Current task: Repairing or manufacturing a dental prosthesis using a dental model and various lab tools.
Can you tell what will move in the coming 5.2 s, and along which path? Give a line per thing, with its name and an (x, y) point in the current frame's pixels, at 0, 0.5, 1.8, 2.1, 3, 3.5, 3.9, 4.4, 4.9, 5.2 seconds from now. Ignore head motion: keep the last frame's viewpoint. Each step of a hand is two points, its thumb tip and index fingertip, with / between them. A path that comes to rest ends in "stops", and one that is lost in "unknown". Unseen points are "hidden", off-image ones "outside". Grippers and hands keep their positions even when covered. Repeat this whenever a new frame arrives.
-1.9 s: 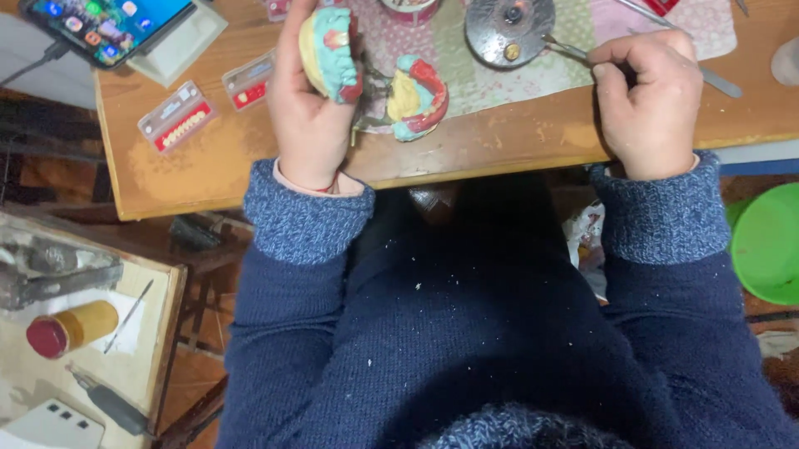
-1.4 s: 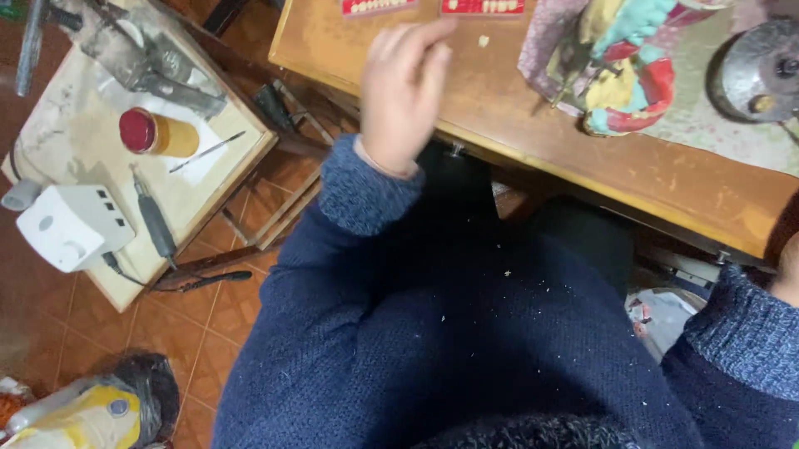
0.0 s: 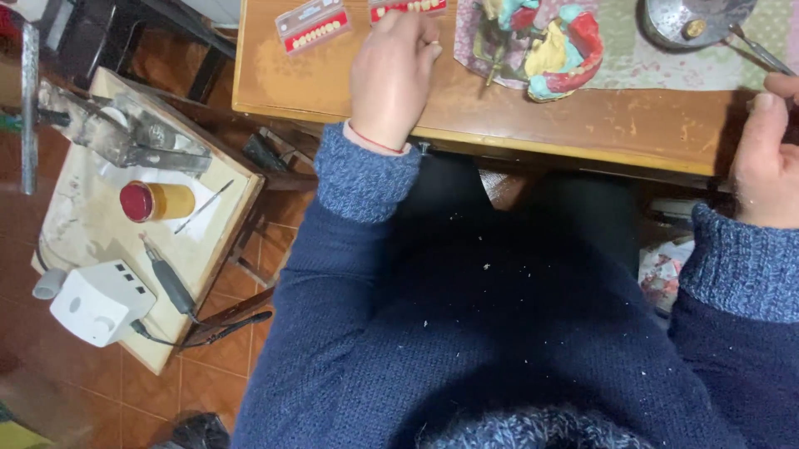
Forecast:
hinged dental articulator with upper and lower models: (534, 42) (534, 42) (534, 42) (534, 42) (493, 49) (512, 41) (508, 42) stops
small artificial tooth: (433, 44) (485, 133) (567, 93) hidden hidden (544, 89) stops
left hand: (435, 45)/(426, 38) (482, 140)/(478, 129) (486, 147)/(464, 133) (460, 69)/(438, 35) (467, 68)/(445, 30) (471, 71)/(447, 25) (493, 83)/(448, 3) (501, 79)/outside stops
right hand: (767, 120)/(765, 101) (514, 141)/(505, 139) (562, 90)/(574, 90) (543, 83)/(547, 78) (560, 70)/(552, 67) (543, 95)/(541, 80) (533, 91)/(534, 89) stops

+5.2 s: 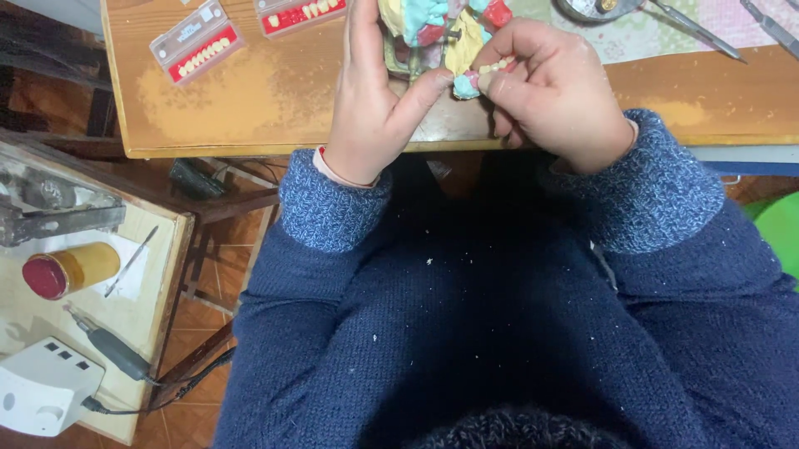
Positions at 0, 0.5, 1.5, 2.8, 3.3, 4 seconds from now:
hinged dental articulator with upper and lower models: (439, 37) (438, 38) (419, 43) (383, 21) (389, 31) (389, 27)
double-ended metal wax carver: (699, 30) (699, 30) (658, 34) hidden (560, 76) hidden
left hand: (446, 73)/outside (446, 75)/outside (411, 38)/(415, 11) (388, 20)/outside (388, 25)/outside (398, 19)/outside
right hand: (478, 77)/(478, 74) (481, 82)/(477, 73) (684, 58)/(681, 57) outside (591, 63)/(557, 65) outside

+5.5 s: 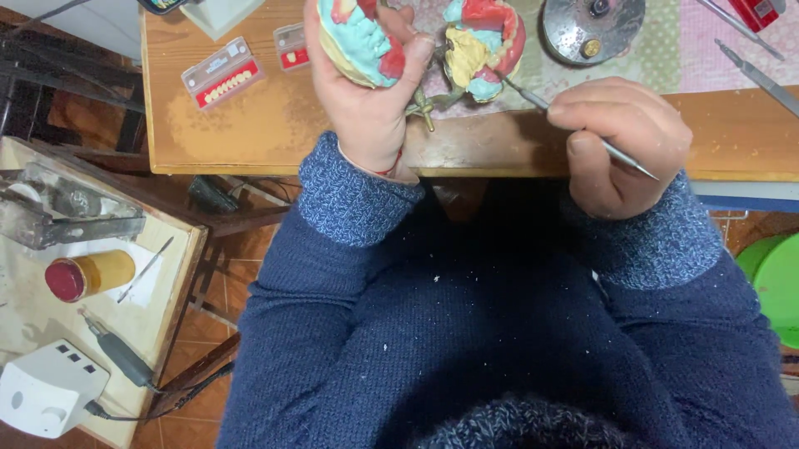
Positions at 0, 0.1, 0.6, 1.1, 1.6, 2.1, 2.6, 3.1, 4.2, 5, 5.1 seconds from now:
double-ended metal wax carver: (581, 128) (579, 131) (598, 126) (602, 108) (605, 92) (608, 78) (597, 84) (599, 88) hidden (614, 72) (623, 69)
left hand: (432, 46)/outside (432, 46)/outside (427, 47)/outside (427, 46)/outside (417, 47)/outside (414, 43)/(353, 6) (414, 41)/(353, 3) (412, 45)/outside (409, 44)/outside (408, 39)/outside (409, 38)/outside
right hand: (580, 122)/(565, 112) (576, 128)/(562, 116) (595, 123)/(579, 115) outside (744, 7)/(692, 22) (648, 66)/(611, 81) (636, 70)/(599, 85) (640, 78)/(602, 92) outside (665, 62)/(621, 78) (667, 66)/(626, 78)

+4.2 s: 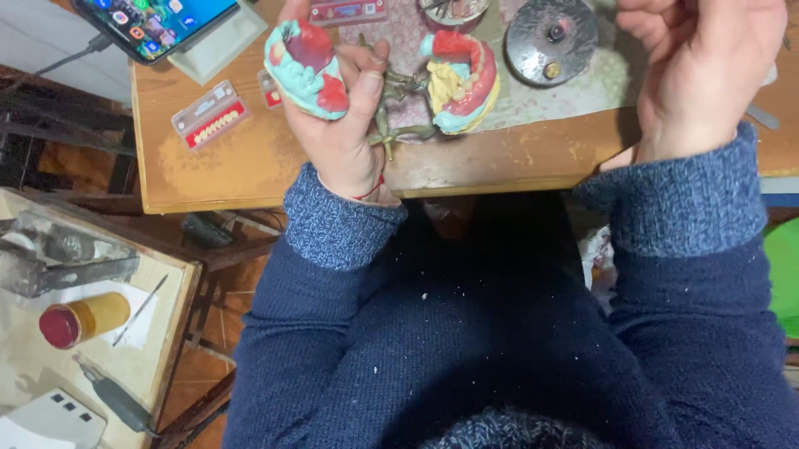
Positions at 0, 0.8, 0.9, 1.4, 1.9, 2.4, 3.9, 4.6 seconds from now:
double-ended metal wax carver: hidden (572, 89) (580, 86) (578, 96) (562, 104) (593, 81) (555, 103) (568, 96)
left hand: (381, 75)/(302, 14) (380, 71)/(324, 32) (381, 69)/(325, 34) (382, 70)/(324, 34) (380, 73)/(328, 39) (375, 71)/(328, 41) (366, 71)/(348, 55) (366, 77)/(355, 61)
right hand: outside (615, 78)/(579, 94) (617, 81)/(584, 94) (613, 89)/(581, 104) (609, 82)/(578, 100) (636, 65)/(604, 74) (603, 81)/(572, 100) (624, 71)/(584, 95)

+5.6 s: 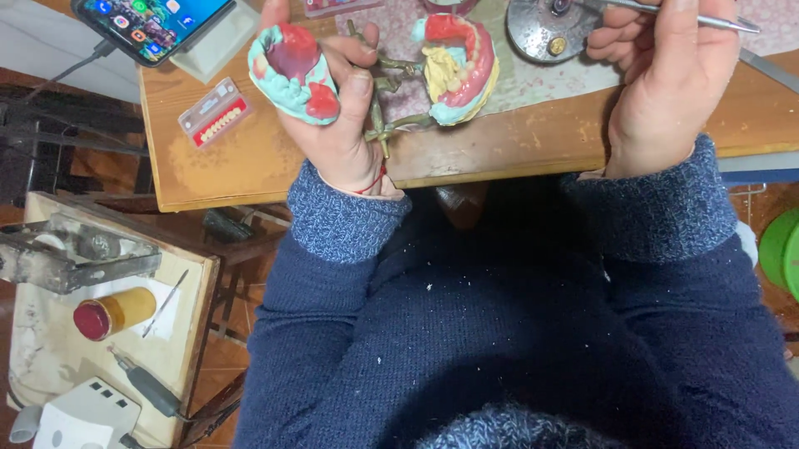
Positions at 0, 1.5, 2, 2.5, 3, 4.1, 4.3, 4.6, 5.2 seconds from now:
double-ended metal wax carver: (668, 12) (544, 148) (597, 93) (567, 86) (561, 104) (574, 76) (594, 66) (623, 56) (701, 29)
left hand: (370, 75)/(284, 15) (382, 77)/(293, 22) (377, 75)/(302, 27) (374, 72)/(336, 58) (373, 72)/(333, 52) (355, 69)/(336, 54) (360, 70)/(345, 64) (373, 70)/(293, 1) (370, 64)/outside
right hand: (680, 0)/(650, 2) (533, 150)/(530, 131) (636, 97)/(596, 96) (614, 64)/(573, 90) (606, 83)/(568, 100) (623, 55)/(584, 83) (649, 42)/(605, 70) outside (711, 25)/outside

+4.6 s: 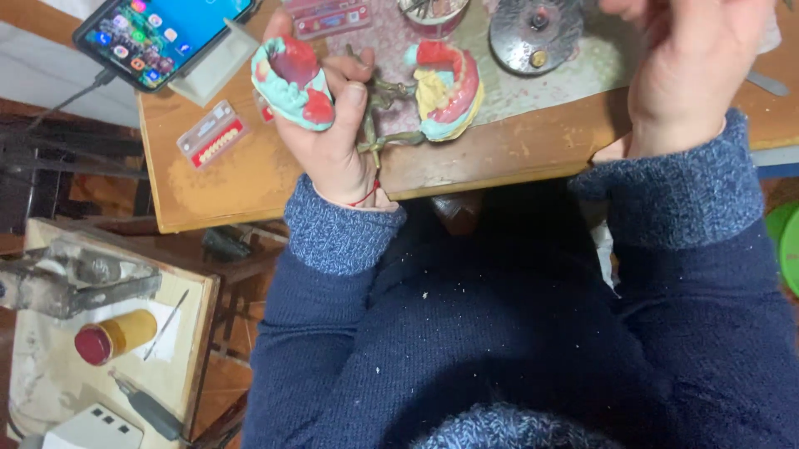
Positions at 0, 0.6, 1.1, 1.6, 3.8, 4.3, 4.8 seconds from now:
hinged dental articulator with upper and lower models: (377, 91) (372, 87) (299, 78) (302, 74) (437, 102) (416, 101) (428, 117)
double-ended metal wax carver: (601, 62) (671, 32) hidden hidden (599, 61) stops
left hand: (364, 86)/(289, 27) (362, 81)/(281, 22) (275, 75)/(209, 57) (283, 65)/(181, 27) unknown
right hand: outside/(656, 0) (681, 28)/outside (594, 86)/(582, 81) (423, 189)/(431, 103) (482, 178)/(499, 47) (448, 198)/(482, 73) (520, 154)/(560, 67)

